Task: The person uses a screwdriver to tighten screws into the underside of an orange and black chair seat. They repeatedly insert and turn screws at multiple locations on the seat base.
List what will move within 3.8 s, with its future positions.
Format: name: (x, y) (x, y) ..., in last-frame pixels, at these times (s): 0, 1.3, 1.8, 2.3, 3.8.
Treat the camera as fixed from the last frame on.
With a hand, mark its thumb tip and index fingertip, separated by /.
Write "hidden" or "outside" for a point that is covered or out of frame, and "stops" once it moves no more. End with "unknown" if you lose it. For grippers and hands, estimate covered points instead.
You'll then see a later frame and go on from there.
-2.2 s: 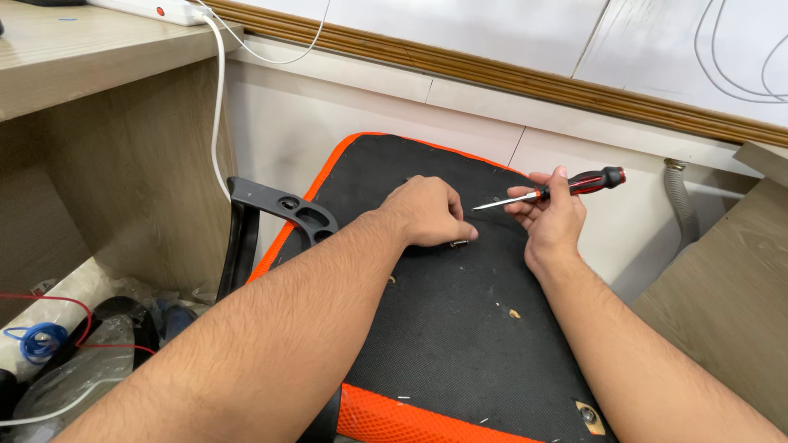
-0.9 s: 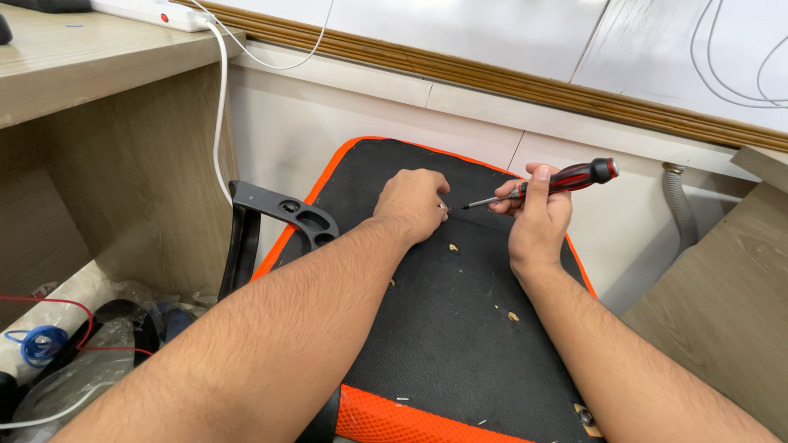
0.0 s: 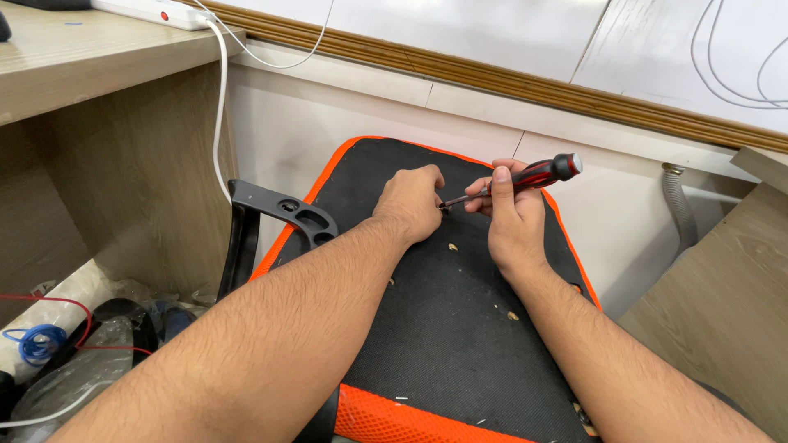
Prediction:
red and black screwdriver: (520, 181) (448, 232) (450, 231) (453, 220) (467, 179)
left hand: (432, 211)/(437, 188) (446, 204)/(444, 190) (445, 214)/(440, 208) (433, 212)/(436, 206) (434, 211)/(412, 152)
right hand: (503, 168)/(493, 165) (457, 212)/(450, 203) (446, 220)/(463, 199) (449, 235)/(458, 193) (469, 194)/(479, 183)

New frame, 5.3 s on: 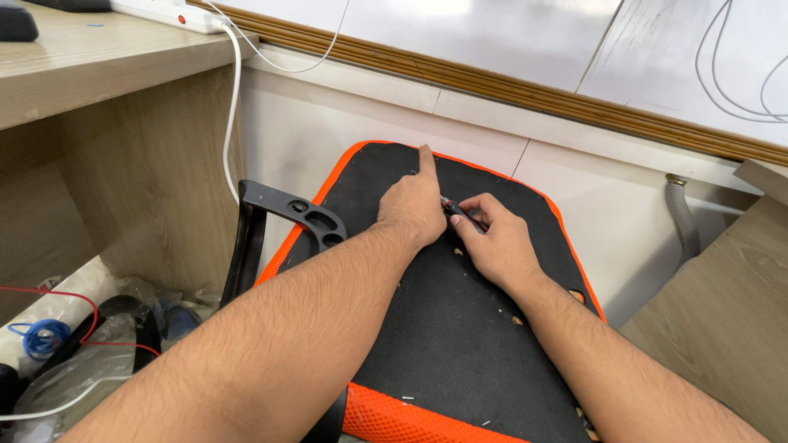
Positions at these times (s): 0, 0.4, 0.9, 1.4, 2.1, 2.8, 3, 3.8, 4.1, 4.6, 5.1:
red and black screwdriver: (458, 213) (479, 183) (468, 191) (463, 203) (471, 204) (465, 208) (474, 196) (481, 198) (499, 196) (492, 200) (476, 209)
small metal screw: hidden hidden hidden hidden hidden hidden (456, 212) (461, 221) (463, 234) hidden hidden
left hand: (436, 213)/(417, 145) (439, 214)/(417, 143) (439, 215)/(417, 143) (441, 214)/(421, 144) (451, 219)/(437, 148) (449, 218)/(437, 154) (444, 218)/(435, 148) (449, 221)/(441, 192) (448, 228)/(453, 212) (478, 244)/(463, 243) (440, 222)/(441, 217)
right hand: (456, 220)/(464, 211) (479, 198)/(492, 190) (469, 205)/(480, 194) (463, 212)/(476, 202) (474, 218)/(484, 204) (467, 221)/(482, 195) (475, 211)/(497, 186) (483, 212)/(496, 199) (493, 214)/(506, 201) (488, 217)/(501, 203) (475, 224)/(487, 210)

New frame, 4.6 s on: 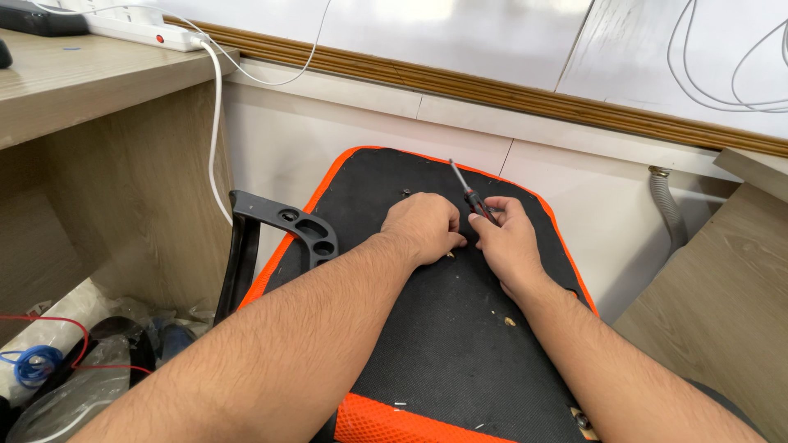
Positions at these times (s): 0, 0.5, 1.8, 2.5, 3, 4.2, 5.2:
red and black screwdriver: (475, 201) (460, 210) (466, 204) (456, 214) (444, 217) (454, 228) (454, 228)
left hand: (463, 245)/(448, 244) (425, 225)/(427, 220) (415, 219)/(422, 193) (419, 223)/(429, 205) (424, 224)/(429, 204) (421, 224)/(432, 204) (431, 220)/(440, 202)
right hand: (472, 217)/(485, 203) (460, 225)/(472, 210) (472, 215)/(479, 205) (468, 218)/(475, 208) (462, 220)/(459, 220) (477, 195)/(487, 205) (488, 195)/(502, 208)

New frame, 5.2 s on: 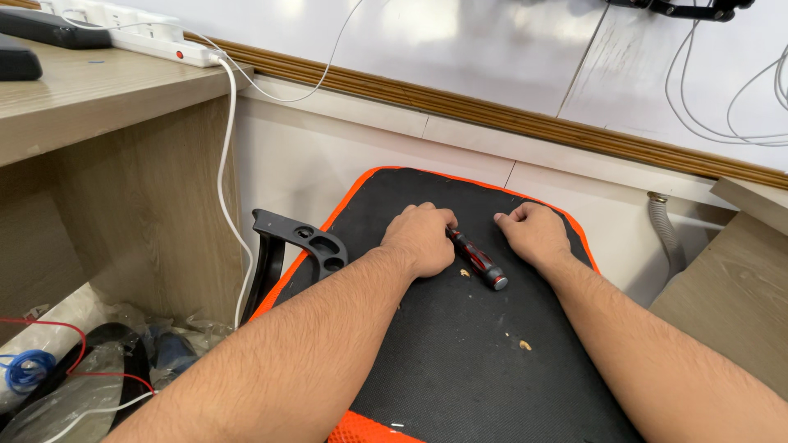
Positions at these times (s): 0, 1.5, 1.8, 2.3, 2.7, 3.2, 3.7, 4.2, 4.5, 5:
right hand: (498, 219)/(511, 232) (507, 226)/(505, 220) (502, 223)/(514, 224) (504, 224)/(511, 216) (508, 225)/(506, 213) (504, 226)/(507, 215) (502, 226)/(509, 217) (504, 225)/(513, 216) (505, 226)/(507, 215) (503, 225)/(502, 210)

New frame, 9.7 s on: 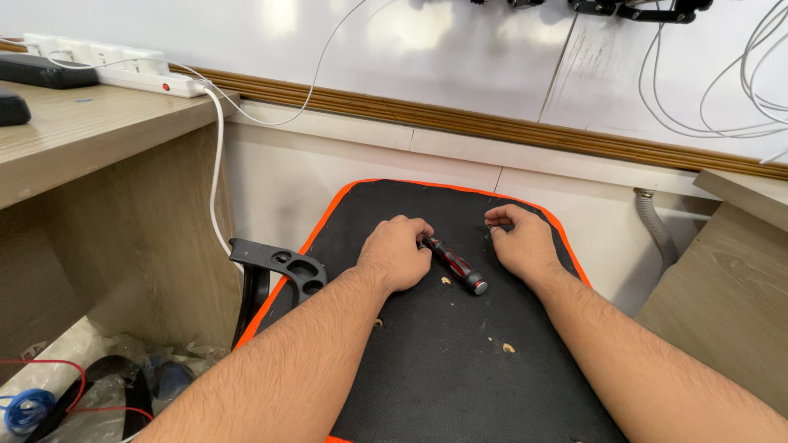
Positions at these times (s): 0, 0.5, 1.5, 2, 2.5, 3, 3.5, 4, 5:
left hand: (423, 252)/(427, 234) (421, 251)/(425, 234) (418, 250)/(423, 233) (418, 250)/(422, 233) (412, 248)/(410, 227) (413, 245)/(410, 244) (415, 229)/(414, 228) (414, 233)/(420, 231) (421, 238)/(424, 237)

